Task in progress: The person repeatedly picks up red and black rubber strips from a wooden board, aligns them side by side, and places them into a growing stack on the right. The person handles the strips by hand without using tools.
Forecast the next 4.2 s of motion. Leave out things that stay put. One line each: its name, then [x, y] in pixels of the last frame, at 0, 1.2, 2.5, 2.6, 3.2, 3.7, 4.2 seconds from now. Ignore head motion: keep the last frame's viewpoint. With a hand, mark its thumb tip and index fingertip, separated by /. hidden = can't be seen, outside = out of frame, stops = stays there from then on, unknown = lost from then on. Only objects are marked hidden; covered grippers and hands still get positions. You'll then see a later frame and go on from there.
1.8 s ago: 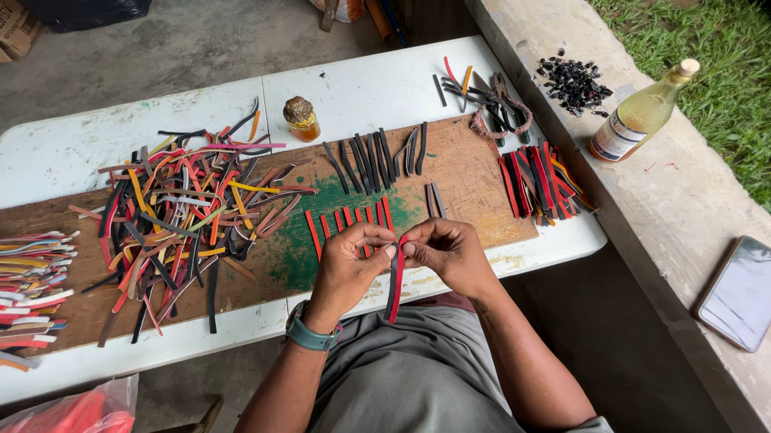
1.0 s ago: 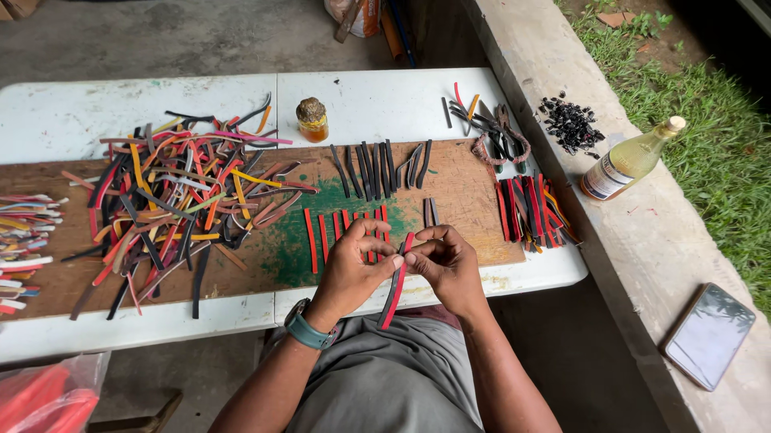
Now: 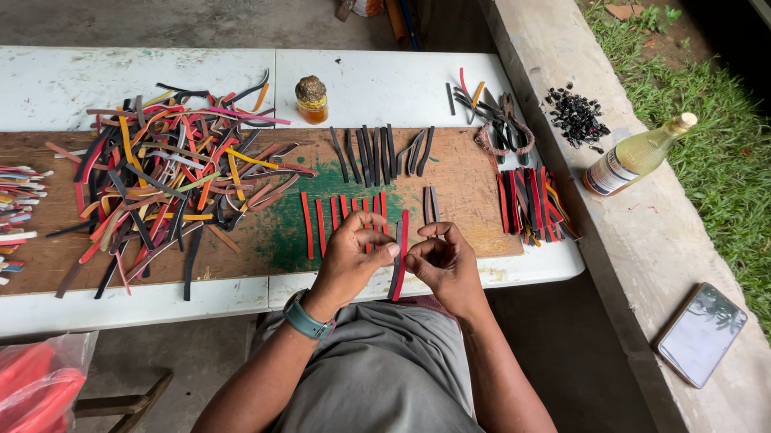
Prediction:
joined red and dark rubber strip pair: [400, 256] [407, 258] [405, 240] [409, 238] [454, 213] stops
left hand: [397, 248]/[386, 224] [403, 250]/[385, 246] [401, 269]/[383, 251] [405, 268]/[386, 251] [446, 194]/[453, 196] [440, 203]/[448, 212] [446, 198]/[450, 206]
right hand: [409, 259]/[422, 234] [413, 253]/[427, 234] [417, 270]/[428, 238] [418, 267]/[431, 239] [462, 225]/[465, 217] [454, 246]/[462, 216] [453, 241]/[457, 217]

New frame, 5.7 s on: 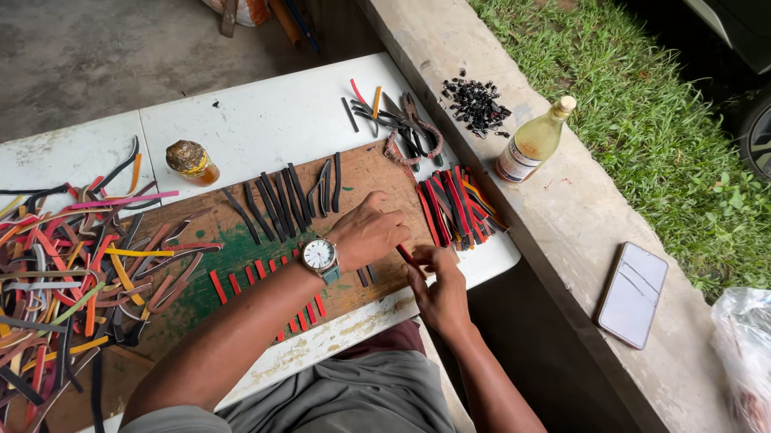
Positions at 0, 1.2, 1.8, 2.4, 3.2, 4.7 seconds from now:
gray rubber strip: [371, 273] [371, 273] [347, 272] [349, 294] [250, 374] [223, 367]
red rubber strip: [319, 303] [319, 303] [319, 303] [319, 303] [319, 303] [396, 255]
left hand: [389, 233]/[391, 241] [217, 360]/[206, 364] [212, 360]/[207, 356] [253, 353]/[249, 346] [283, 356]/[294, 347] [281, 351]/[277, 328]
right hand: [407, 271]/[417, 258] [394, 252]/[401, 241] [374, 263]/[384, 254] [379, 283]/[376, 281] [298, 358]/[301, 335] [390, 280]/[388, 279]

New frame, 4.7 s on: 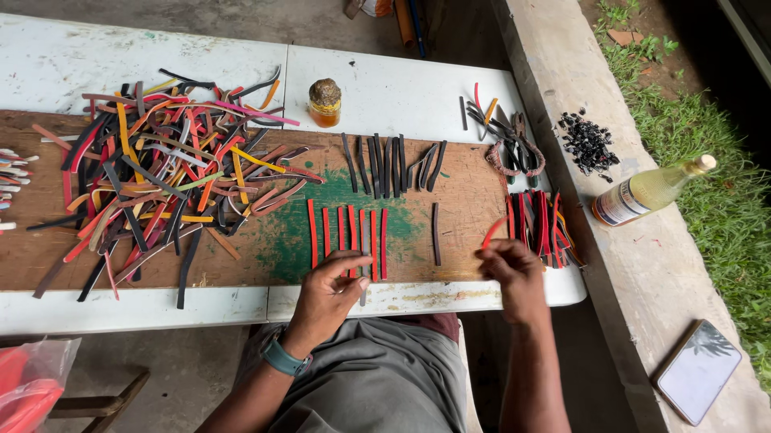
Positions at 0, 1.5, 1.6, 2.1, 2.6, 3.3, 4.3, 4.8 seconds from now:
gray rubber strip: [363, 256] [387, 254] [385, 249] [383, 256] [384, 262] [372, 258] [333, 216] [344, 217]
red rubber strip: [492, 233] [407, 251] [408, 250] [402, 256] [398, 262] [481, 225] [442, 171] [442, 171]
left hand: [366, 282]/[371, 261] [384, 286]/[393, 240] [382, 286]/[392, 241] [376, 289]/[391, 246] [377, 294]/[390, 242] [369, 291]/[377, 240] [336, 247]/[335, 202] [343, 242]/[342, 201]
right hand: [474, 256]/[471, 255] [398, 291]/[398, 270] [398, 291]/[398, 271] [395, 294]/[394, 273] [390, 296]/[387, 269] [470, 257]/[480, 239] [432, 182]/[428, 174] [451, 173]/[440, 176]

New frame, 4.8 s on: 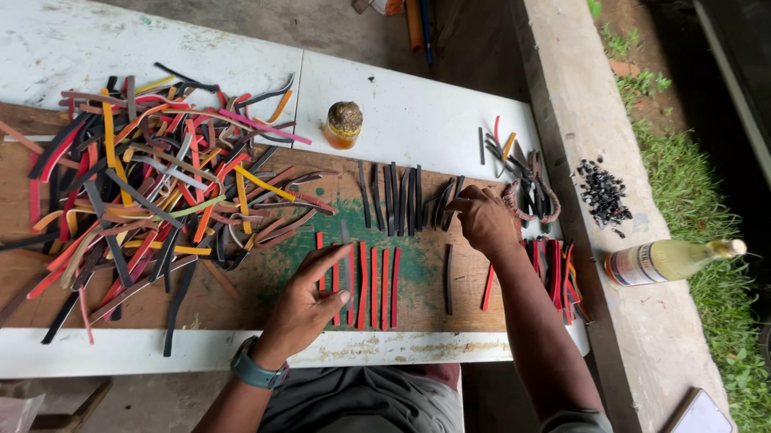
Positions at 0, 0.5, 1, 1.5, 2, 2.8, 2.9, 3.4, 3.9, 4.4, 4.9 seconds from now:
gray rubber strip: [348, 263] [384, 268] [398, 273] [355, 276] [374, 291] [409, 316] [408, 316] [400, 314] [402, 305] [390, 300] [400, 314]
red rubber strip: [488, 286] [488, 286] [488, 286] [488, 286] [514, 298] [516, 415] [505, 414] [477, 401] outside [454, 394] [486, 403]
black rubber strip: [454, 201] [452, 271] [420, 275] [465, 223] [460, 213] stops
left hand: [344, 292]/[348, 245] [374, 301]/[386, 250] [390, 302]/[401, 250] [353, 305]/[356, 257] [368, 319]/[378, 275] [397, 350]/[418, 309] [395, 350]/[417, 309] [391, 346]/[405, 300] [397, 347]/[407, 303] [395, 325]/[391, 279] [390, 359]/[406, 311]
right hand: [462, 210]/[449, 211] [459, 242]/[457, 239] [423, 262]/[420, 255] [464, 218]/[460, 206] [496, 250]/[479, 244] [420, 337]/[413, 316] [414, 340]/[407, 317] [403, 338]/[400, 316] [427, 347]/[424, 305] [386, 371]/[382, 364] [406, 346]/[395, 320]

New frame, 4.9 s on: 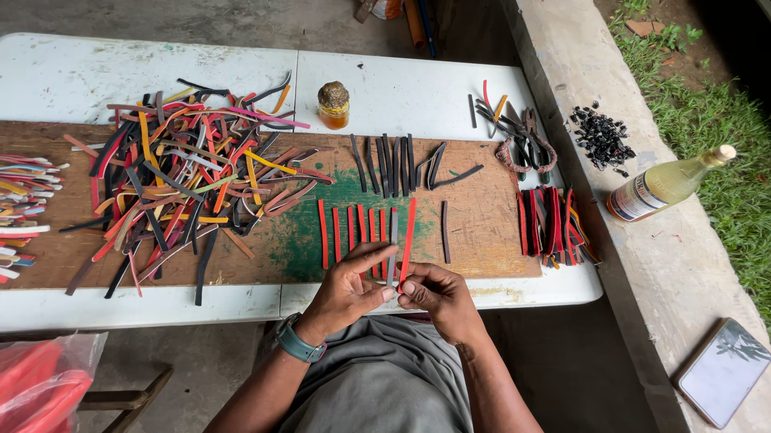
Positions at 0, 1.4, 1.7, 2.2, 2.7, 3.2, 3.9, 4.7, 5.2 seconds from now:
gray rubber strip: [393, 250] [390, 245] [394, 246] [396, 238] [398, 250] [391, 249] [396, 264] [396, 266] [393, 278]
red rubber strip: [408, 243] [407, 241] [407, 246] [432, 239] [440, 248] [430, 247] [435, 265] [426, 268] [423, 284]
left hand: [388, 289]/[398, 247] [386, 285]/[394, 234] [385, 286]/[401, 239] [394, 275]/[382, 222] [395, 270]/[393, 249] [388, 265]/[389, 248] [395, 271]/[395, 250] [395, 266]/[395, 241] [395, 271]/[396, 255]
right hand: [408, 285]/[400, 267] [401, 292]/[403, 283] [395, 294]/[398, 289] [403, 280]/[404, 274] stops

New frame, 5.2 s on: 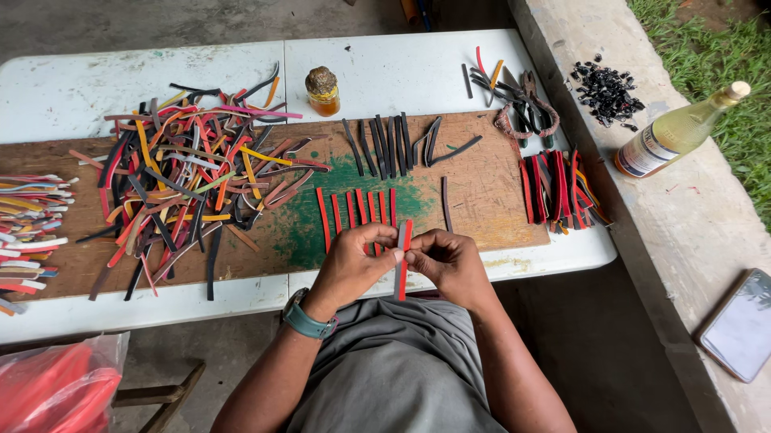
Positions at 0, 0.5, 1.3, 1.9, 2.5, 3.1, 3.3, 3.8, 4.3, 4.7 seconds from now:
gray rubber strip: [399, 261] [398, 264] [397, 270] [394, 274] [400, 294] [401, 282] [400, 283] [403, 272] [400, 236] [461, 225]
red rubber strip: [406, 261] [406, 264] [403, 268] [400, 275] [407, 294] [407, 282] [406, 283] [409, 271] [405, 233] [459, 205]
left hand: [399, 254]/[399, 238] [394, 253]/[394, 230] [396, 254]/[392, 226] [397, 260]/[403, 234] [404, 250]/[407, 238] [401, 248]/[404, 238] [402, 248]/[404, 233] [405, 246]/[402, 224] [405, 250]/[393, 221] [394, 237]/[384, 209]
right hand: [410, 256]/[411, 252] [412, 256]/[411, 249] [408, 258]/[408, 255] [417, 251]/[415, 238] [419, 253]/[421, 246] [419, 251]/[418, 247] [419, 250]/[418, 248] [418, 245]/[415, 246] [413, 242]/[416, 239] [469, 217]/[463, 208]

